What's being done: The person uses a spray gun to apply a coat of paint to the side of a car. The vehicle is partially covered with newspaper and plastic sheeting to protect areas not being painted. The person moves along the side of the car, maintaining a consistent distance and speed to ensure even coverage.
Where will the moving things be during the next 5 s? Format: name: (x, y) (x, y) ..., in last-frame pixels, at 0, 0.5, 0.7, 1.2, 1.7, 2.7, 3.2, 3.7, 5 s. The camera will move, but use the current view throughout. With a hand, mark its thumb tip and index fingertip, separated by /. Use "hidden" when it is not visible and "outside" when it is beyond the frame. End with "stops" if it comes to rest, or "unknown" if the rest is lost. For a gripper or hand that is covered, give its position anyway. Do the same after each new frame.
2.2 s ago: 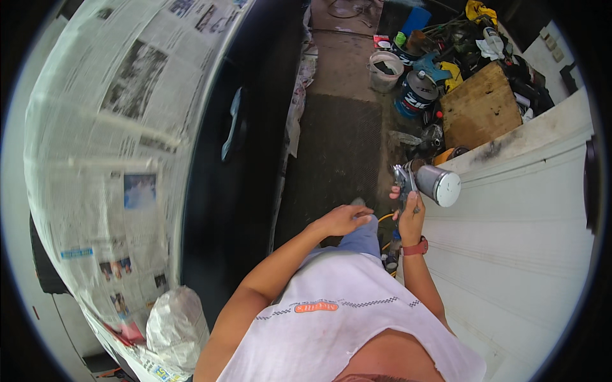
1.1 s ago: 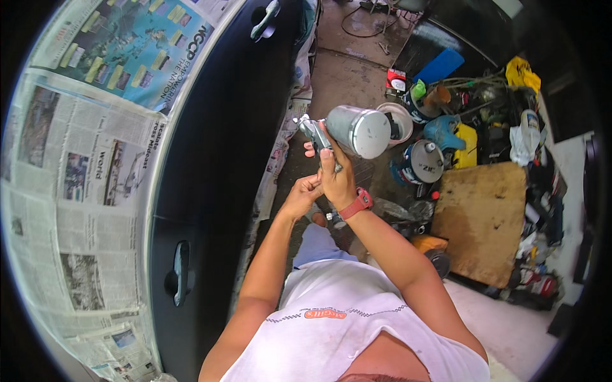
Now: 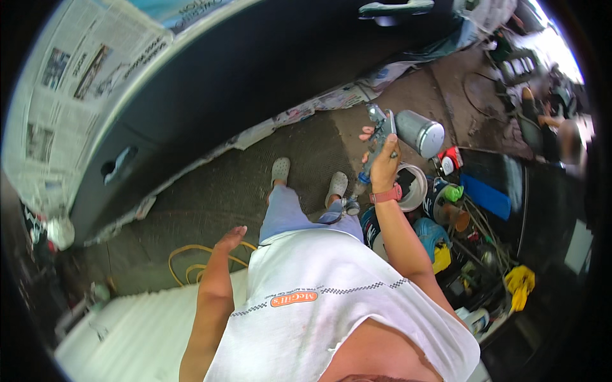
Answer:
silver paint spray gun: (386, 126) (358, 129) (335, 138) (278, 159) (252, 163) (270, 145) (288, 152) (315, 149) (336, 123)
red air hose: hidden (346, 229) (324, 226) (232, 220) (246, 212) (256, 208) (255, 199) (249, 187) (265, 197)
left hand: (249, 227)/(244, 228) (273, 238)/(269, 236) (281, 243)/(264, 246) (344, 250)/(327, 248) (349, 246)/(327, 245) (353, 245)/(330, 243) (292, 200)/(280, 200) (269, 122)/(246, 126) (347, 252)/(329, 245)
right hand: (394, 133)/(372, 127) (366, 140)/(344, 141) (343, 150)/(323, 142) (282, 168)/(276, 162) (254, 162)/(252, 167) (272, 145)/(268, 149) (290, 153)/(285, 156) (317, 153)/(312, 147) (340, 124)/(333, 128)

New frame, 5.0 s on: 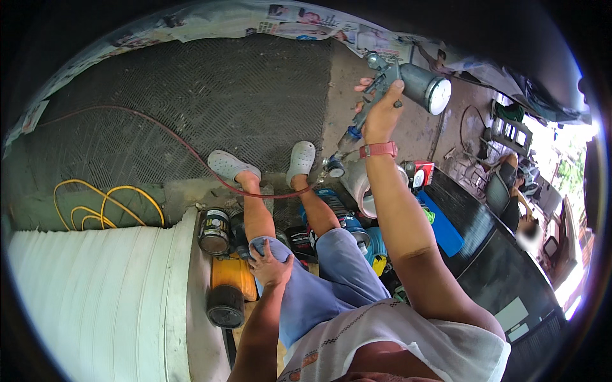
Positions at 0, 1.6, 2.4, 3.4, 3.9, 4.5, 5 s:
silver paint spray gun: (391, 74) (426, 84) (192, 33) (499, 130) (212, 14) (491, 94) (530, 149)
red air hose: (186, 145) (177, 150) (138, 171) (187, 179) (96, 229) (129, 219) (182, 219)
left hand: (291, 258)/(264, 240) (293, 254)/(267, 240) (285, 252)/(258, 236) (259, 267)/(249, 259) (230, 273)/(223, 262) (198, 269)/(193, 258) (214, 257)/(206, 240)
right hand: (402, 80)/(374, 76) (438, 93)/(408, 87) (184, 58)/(181, 55) (506, 136)/(481, 117) (191, 42)/(183, 46) (494, 108)/(454, 97) (536, 158)/(510, 136)

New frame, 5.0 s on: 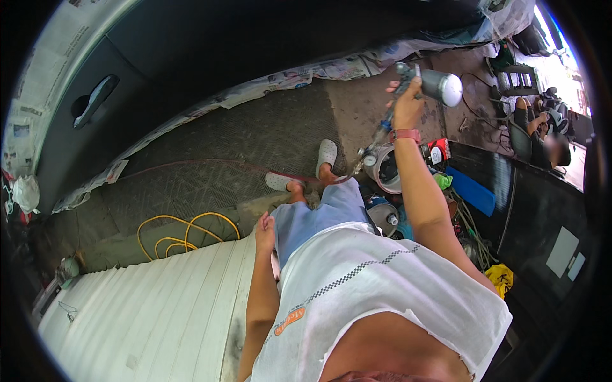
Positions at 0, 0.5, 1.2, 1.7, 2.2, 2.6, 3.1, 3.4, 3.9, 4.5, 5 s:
silver paint spray gun: (413, 75) (230, 102) (385, 65) (419, 63) (208, 103) (309, 49) (466, 59) (488, 58) (300, 32) (307, 3) (489, 28)
red air hose: (249, 165) (206, 182) (244, 179) (250, 178) (198, 203) (219, 195) (286, 182) (295, 160) (243, 214) (293, 203) (275, 201)
left hand: (272, 218)/(267, 212) (261, 238)/(257, 234) (260, 222)/(256, 219) (263, 215)/(257, 212) (255, 231)/(251, 228) (259, 232)/(254, 229) (258, 209)/(254, 205) (262, 209)/(257, 206) (268, 210)/(260, 203) (291, 214)/(291, 200) (280, 207)/(274, 200)
right hand: (416, 77)/(397, 78) (230, 112)/(229, 110) (391, 71)/(373, 78) (424, 67)/(401, 70) (207, 111)/(205, 107) (313, 57)/(298, 63) (474, 62)/(451, 61) (493, 60)/(474, 54) (309, 37)/(288, 46) outside/(294, 18) (501, 31)/(469, 22)

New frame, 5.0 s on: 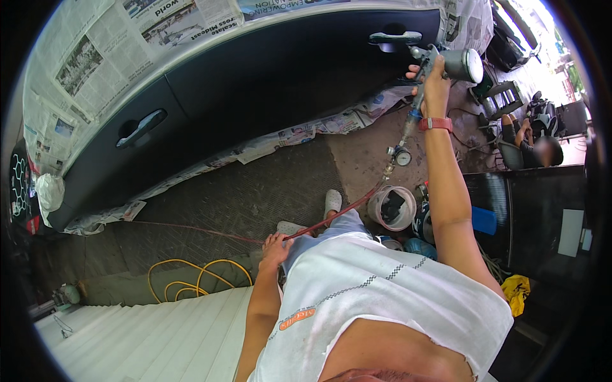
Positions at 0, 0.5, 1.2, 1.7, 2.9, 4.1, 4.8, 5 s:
silver paint spray gun: (431, 58) (271, 65) (427, 60) (457, 84) (451, 72) (441, 97) (437, 99) (439, 105)
red air hose: (287, 238) (277, 258) (284, 233) (290, 219) (331, 226) (314, 222) (294, 234) (297, 229)
left hand: (292, 243)/(286, 237) (278, 261)/(271, 257) (286, 237)/(279, 234) (292, 222)/(282, 224) (338, 225)/(327, 228) (321, 220)/(309, 226) (299, 234)/(288, 237) (302, 228)/(291, 232)
right hand: (439, 56)/(418, 59) (281, 59)/(265, 77) (436, 61)/(416, 65) (462, 84)/(446, 82) (461, 74)/(445, 72) (443, 101)/(431, 100) (443, 98)/(428, 99) (460, 89)/(445, 84)

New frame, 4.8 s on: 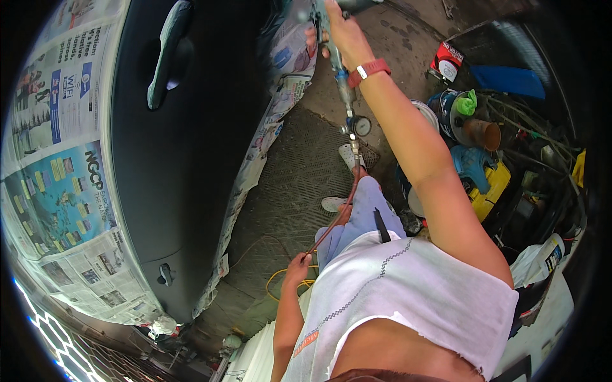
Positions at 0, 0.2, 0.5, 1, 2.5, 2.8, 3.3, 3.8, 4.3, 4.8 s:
silver paint spray gun: (321, 11) (327, 25) (329, 19) (304, 60) (270, 166) (303, 84) (249, 191) (231, 213) (303, 78) (240, 176)
red air hose: (309, 253) (308, 249) (308, 250) (329, 214) (322, 273) (322, 262) (317, 293) (325, 285) (321, 255) (304, 269)
left hand: (311, 254)/(308, 256) (309, 249)/(307, 251) (310, 250)/(307, 253) (337, 217)/(328, 214) (325, 271)/(321, 275) (322, 262)/(320, 264) (317, 294)/(316, 296) (325, 286)/(324, 288) (320, 257)/(320, 259) (300, 275)/(301, 277)
right hand: (327, 2)/(313, 22) outside outside (303, 75)/(296, 57) (271, 174)/(265, 163) (302, 93)/(302, 97) (249, 199)/(250, 193) (235, 222)/(232, 211) (297, 87)/(300, 89) (238, 187)/(241, 178)

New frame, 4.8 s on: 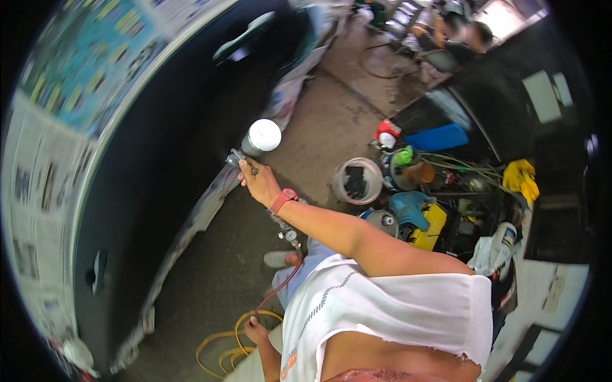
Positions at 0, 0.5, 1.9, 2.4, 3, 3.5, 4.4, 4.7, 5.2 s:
silver paint spray gun: (244, 156) (172, 241) (186, 187) (142, 196) (191, 133) (108, 211) (312, 80) (291, 80) (351, 31)
red air hose: (256, 311) (267, 337) (274, 305) (273, 308) (266, 295) (269, 303) (262, 286) (268, 286) (278, 248)
left hand: (252, 317)/(252, 321) (266, 339)/(266, 342) (272, 308)/(272, 311) (273, 310)/(275, 312) (265, 298)/(267, 300) (270, 305)/(272, 307) (262, 287)/(261, 293) (269, 287)/(266, 292) (280, 249)/(276, 256)
right hand: (241, 162)/(239, 162) (176, 244)/(174, 241) (190, 190)/(188, 194) (142, 193)/(148, 201) (194, 129)/(192, 142) (103, 207)/(115, 215) (317, 80)/(303, 82) (305, 76)/(282, 88) (357, 28)/(340, 36)

